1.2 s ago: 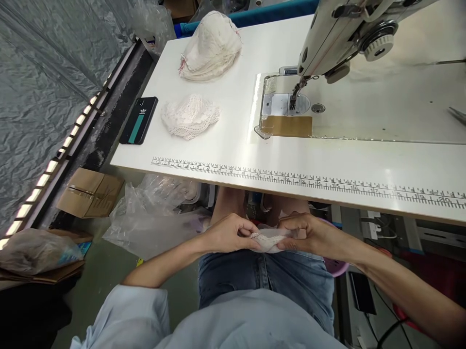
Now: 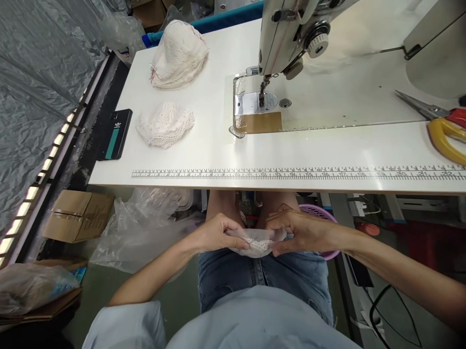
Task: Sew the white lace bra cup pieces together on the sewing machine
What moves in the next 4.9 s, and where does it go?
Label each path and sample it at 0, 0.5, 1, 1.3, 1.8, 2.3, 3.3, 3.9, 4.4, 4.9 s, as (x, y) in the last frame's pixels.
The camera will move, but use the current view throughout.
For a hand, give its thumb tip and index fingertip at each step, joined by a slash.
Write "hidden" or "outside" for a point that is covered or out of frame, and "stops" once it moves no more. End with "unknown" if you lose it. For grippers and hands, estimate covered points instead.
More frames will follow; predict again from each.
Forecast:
white lace bra cup piece: (253, 243) (257, 243) (255, 244) (256, 246) (251, 246) (256, 245) (254, 244) (250, 245) (266, 170) (290, 106)
white lace bra cup piece: (258, 242) (260, 241) (258, 243) (259, 244) (257, 245) (262, 242) (259, 242) (274, 239) (374, 107) (407, 98)
left hand: (252, 249)/(251, 245) (249, 252)/(246, 248) (248, 253)/(246, 248) (252, 252)/(250, 248) (257, 248)/(251, 249) (259, 256)/(253, 249) (247, 251)/(242, 249) (252, 239)/(242, 238) (317, 132)/(296, 140) (256, 117)/(259, 122)
right hand: (273, 254)/(274, 249) (271, 250)/(275, 248) (272, 253)/(276, 250) (271, 254)/(273, 251) (260, 249)/(264, 252) (258, 249)/(263, 256) (268, 253)/(269, 253) (276, 229)/(287, 244) (427, 68)/(413, 52) (334, 100)/(329, 116)

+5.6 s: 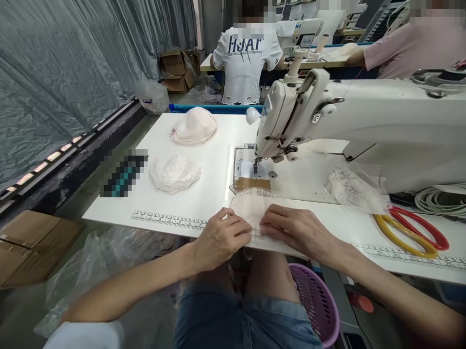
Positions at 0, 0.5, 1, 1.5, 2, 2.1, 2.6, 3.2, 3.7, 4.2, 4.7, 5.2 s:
white lace bra cup piece: (253, 211) (269, 270) (267, 278) (268, 292) (269, 295) (266, 290) (270, 294) (274, 296) (275, 300) (274, 298) (271, 292) (270, 307)
left hand: (247, 233)/(250, 239) (274, 285)/(267, 275) (284, 292)/(277, 287) (296, 299)/(283, 290) (286, 286)/(275, 284) (286, 286)/(275, 284) (285, 300)/(278, 292) (298, 294)/(280, 290) (294, 296)/(280, 294) (283, 290)/(277, 291) (276, 293)/(274, 296) (298, 305)/(283, 299)
right hand: (262, 232)/(260, 229) (271, 249)/(271, 251) (284, 286)/(278, 286) (289, 293)/(286, 293) (295, 283)/(295, 292) (289, 286)/(286, 283) (295, 306)/(303, 322) (298, 297)/(295, 291) (293, 291)/(296, 304) (289, 285)/(291, 297) outside (301, 314)/(280, 311)

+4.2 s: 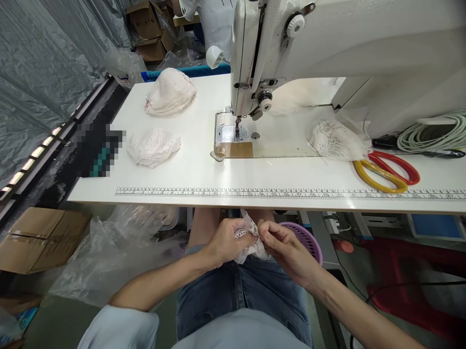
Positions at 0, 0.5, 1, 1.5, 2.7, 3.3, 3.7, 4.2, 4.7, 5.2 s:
white lace bra cup piece: (252, 242) (251, 240) (248, 250) (245, 248) (248, 259) (257, 139) (238, 161) stops
left hand: (260, 235)/(256, 238) (255, 240)/(254, 243) (270, 244)/(261, 243) (264, 238)/(251, 240) (265, 268)/(267, 262) (237, 147)/(239, 151) (221, 170)/(224, 174) (223, 177)/(227, 178) (230, 169)/(223, 178) (222, 169)/(227, 175)
right hand: (263, 230)/(267, 240) (309, 277)/(318, 300) (275, 252)/(257, 251) (285, 250)/(278, 254) (276, 282)/(257, 223) (273, 145)/(286, 150) (257, 180)/(246, 184) (256, 183)/(240, 182) (248, 173)/(236, 173) (252, 178)/(238, 176)

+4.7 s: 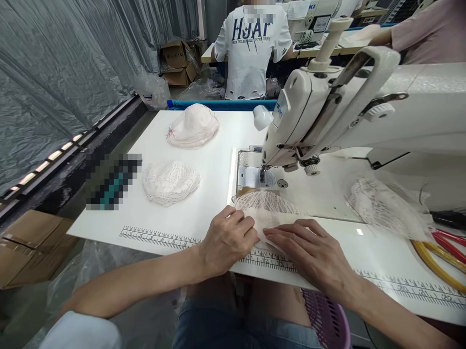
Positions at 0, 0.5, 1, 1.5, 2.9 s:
white lace bra cup piece: (265, 215) (266, 215) (266, 215) (265, 220) (259, 171)
left hand: (258, 229)/(247, 236) (248, 228)/(253, 234) (253, 234)/(260, 232) (253, 241)/(260, 242) (258, 187)/(262, 190)
right hand: (282, 241)/(266, 237) (286, 248)/(267, 239) (284, 246)/(266, 237) (284, 221)/(273, 216) unknown

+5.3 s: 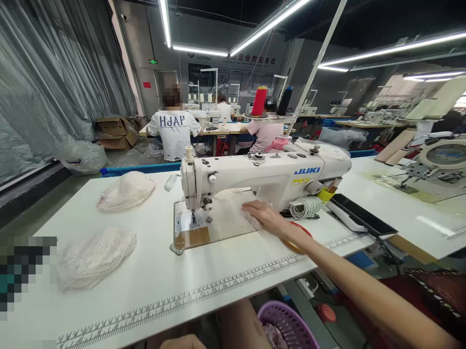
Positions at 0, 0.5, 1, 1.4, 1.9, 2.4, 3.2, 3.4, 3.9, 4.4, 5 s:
white lace bra cup piece: (256, 215) (239, 228) outside outside outside outside outside outside outside outside outside
right hand: (253, 215)/(242, 215) (236, 238)/(237, 242) (209, 348)/outside outside outside outside outside outside outside outside outside

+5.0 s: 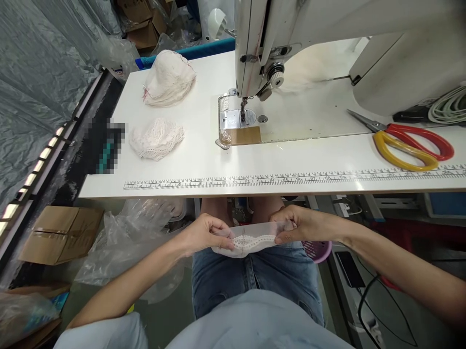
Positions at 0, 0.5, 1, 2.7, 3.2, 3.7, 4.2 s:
white lace bra cup piece: (248, 240) (244, 239) (232, 238) (216, 153) (203, 160) stops
white lace bra cup piece: (252, 238) (249, 237) (233, 237) (218, 153) (206, 158) stops
white lace bra cup piece: hidden hidden hidden hidden outside (349, 196) (310, 230)
left hand: (238, 248)/(234, 243) (233, 247)/(227, 243) (240, 226)/(232, 225) (247, 140)/(246, 124) outside (428, 185)/(379, 163) (328, 229)/(310, 221)
right hand: (277, 244)/(276, 244) (280, 242)/(274, 239) (262, 230)/(254, 219) outside (385, 184)/(353, 168) (426, 165)/(381, 164) (331, 218)/(325, 215)

